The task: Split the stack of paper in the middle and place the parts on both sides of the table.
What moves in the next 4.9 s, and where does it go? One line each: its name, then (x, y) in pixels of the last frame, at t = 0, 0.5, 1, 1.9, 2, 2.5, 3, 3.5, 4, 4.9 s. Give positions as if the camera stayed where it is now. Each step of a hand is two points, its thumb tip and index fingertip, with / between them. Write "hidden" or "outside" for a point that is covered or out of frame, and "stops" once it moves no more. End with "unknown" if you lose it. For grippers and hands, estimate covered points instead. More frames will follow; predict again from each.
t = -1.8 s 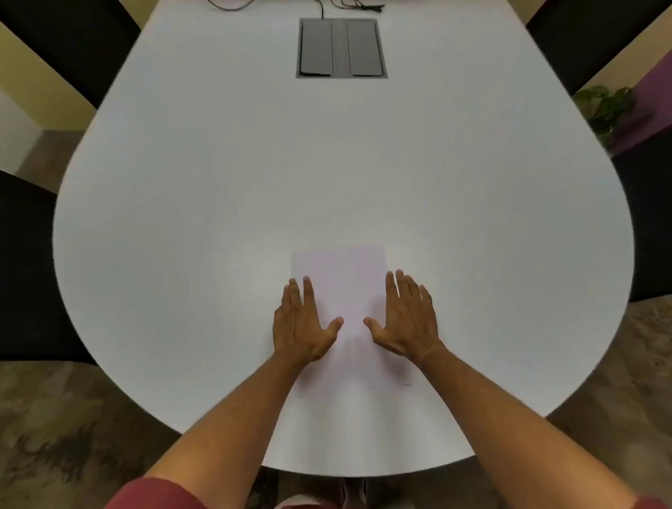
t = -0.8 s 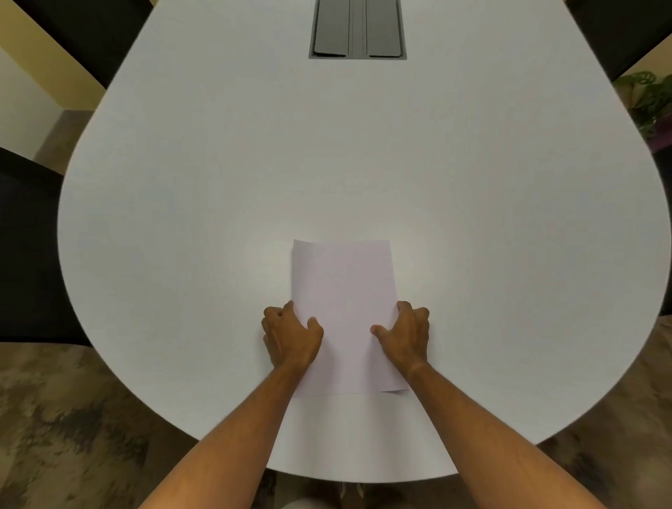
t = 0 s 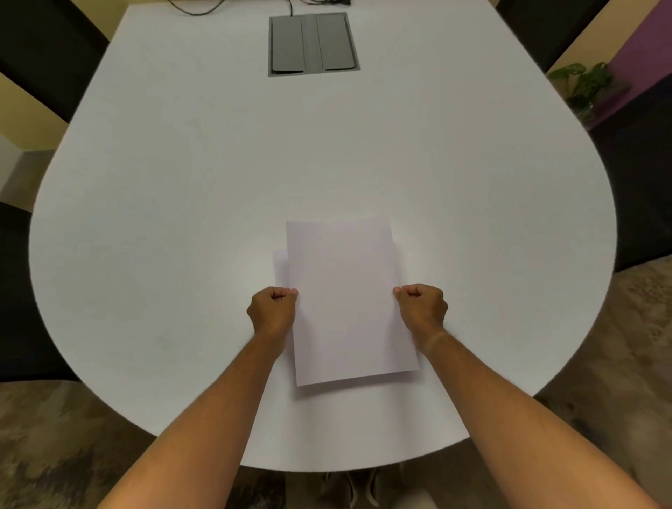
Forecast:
white sheet of paper: (346, 296) (461, 292) (565, 264) (515, 179) (506, 179) (496, 185) stops
left hand: (292, 291)/(291, 295) (397, 281)/(399, 286) (499, 264)/(500, 266) (487, 198)/(484, 198) (486, 197)/(483, 199) (487, 206)/(485, 208) (484, 203)/(486, 210) (491, 184)/(463, 190) (520, 178)/(481, 147) (513, 268)/(472, 215)
right hand: (397, 290)/(396, 297) (521, 287)/(521, 290) (624, 247)/(631, 251) (539, 145)/(539, 146) (527, 141)/(526, 143) (508, 151)/(509, 152) (509, 154)/(510, 155) (513, 150)/(512, 141) (522, 171)/(537, 130) (540, 268)/(566, 205)

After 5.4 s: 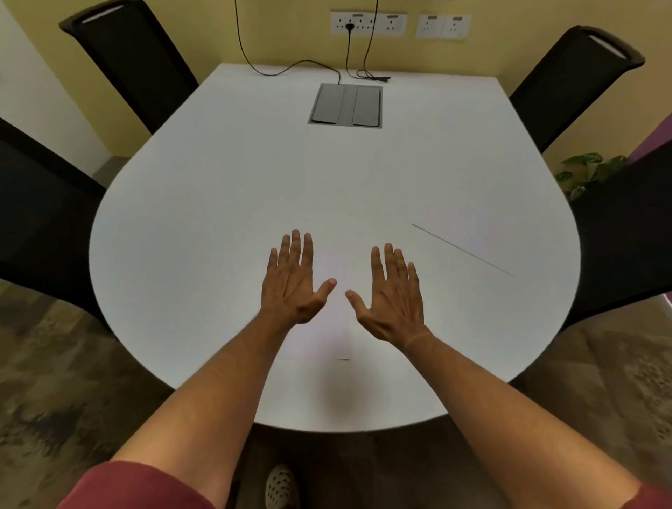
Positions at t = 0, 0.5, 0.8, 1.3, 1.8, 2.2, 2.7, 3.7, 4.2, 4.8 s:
white sheet of paper: (317, 310) (317, 310) (317, 310) (305, 300) (304, 298) (302, 298) (277, 282) (172, 268) (171, 229) (182, 220)
left hand: (331, 275)/(304, 233) (292, 295)/(271, 257) (287, 293)/(259, 269) (274, 290)/(256, 285) (266, 284)/(263, 284) (261, 281)/(260, 286) (237, 261)/(233, 266) (129, 240)/(123, 243) (149, 196)/(144, 196) (175, 191)/(173, 191)
right hand: (351, 289)/(379, 246) (320, 294)/(353, 261) (320, 294)/(349, 270) (316, 299)/(348, 291) (327, 291)/(347, 287) (338, 287)/(341, 293) (316, 279)/(319, 283) (211, 272)/(215, 278) (195, 240)/(197, 243) (187, 235)/(186, 238)

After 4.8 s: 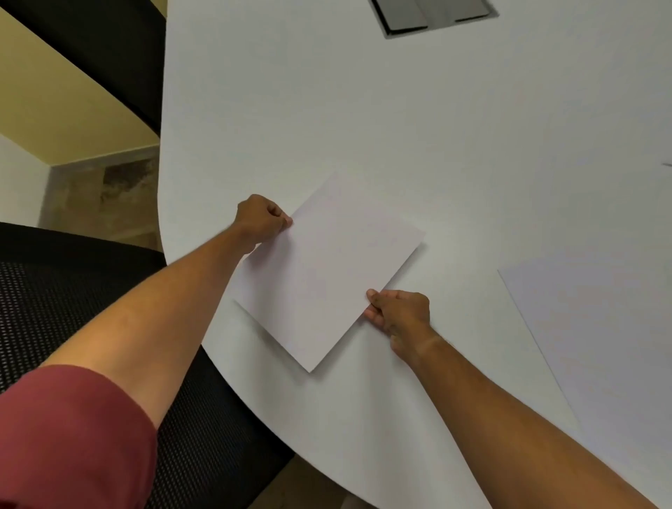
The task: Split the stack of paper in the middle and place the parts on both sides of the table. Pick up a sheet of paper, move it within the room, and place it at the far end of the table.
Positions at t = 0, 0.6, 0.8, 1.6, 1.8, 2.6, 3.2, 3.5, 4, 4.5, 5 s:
left hand: (288, 222)/(285, 225) (291, 219)/(285, 221) (292, 220)/(284, 221) (365, 242)/(340, 196) (396, 266)/(370, 205) outside outside/(661, 301) (668, 350)/(590, 291) (605, 351)/(536, 331) (578, 343)/(534, 342) (570, 343)/(529, 335)
right hand: (366, 295)/(371, 301) (357, 286)/(363, 293) (355, 288)/(361, 295) (386, 272)/(428, 234) (414, 281)/(462, 232) outside outside outside (662, 334)/(666, 293) (651, 333)/(658, 302) (652, 332)/(658, 301)

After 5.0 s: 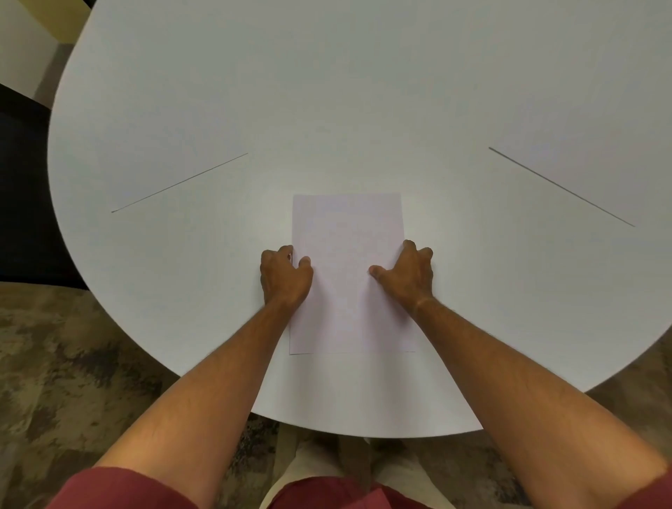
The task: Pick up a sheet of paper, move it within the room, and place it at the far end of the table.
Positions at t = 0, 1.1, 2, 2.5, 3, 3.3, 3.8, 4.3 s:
white sheet of paper: (349, 271) (350, 260) (372, 211) (551, 191) outside outside outside outside
left hand: (305, 256)/(287, 246) (298, 248)/(296, 247) (305, 182)/(302, 186) (459, 121)/(456, 124) outside outside outside outside
right hand: (371, 266)/(401, 250) (389, 248)/(415, 231) (443, 202)/(452, 206) outside unknown

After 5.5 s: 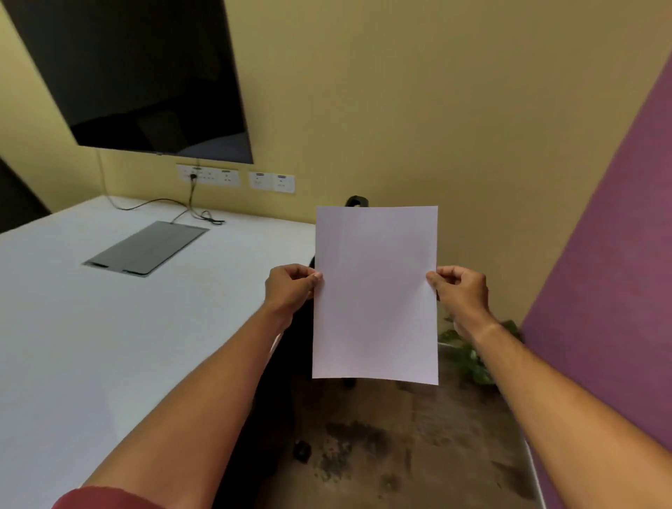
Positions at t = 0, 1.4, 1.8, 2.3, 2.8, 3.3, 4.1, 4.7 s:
white sheet of paper: (376, 293) (219, 227) (234, 248) (241, 265) (243, 270) (245, 271) (233, 249) (233, 249)
left hand: (318, 277)/(317, 281) (179, 242)/(179, 243) (206, 267)/(206, 267) (218, 278)/(218, 279) (223, 282)/(224, 282) (224, 279)/(223, 288) (220, 240)/(193, 229) (199, 218)/(157, 200)
right hand: (427, 275)/(430, 273) (234, 209)/(237, 209) (235, 229)/(237, 229) (243, 249)/(245, 250) (247, 254)/(249, 254) (246, 250)/(248, 252) (222, 237)/(225, 217) (204, 220)/(204, 192)

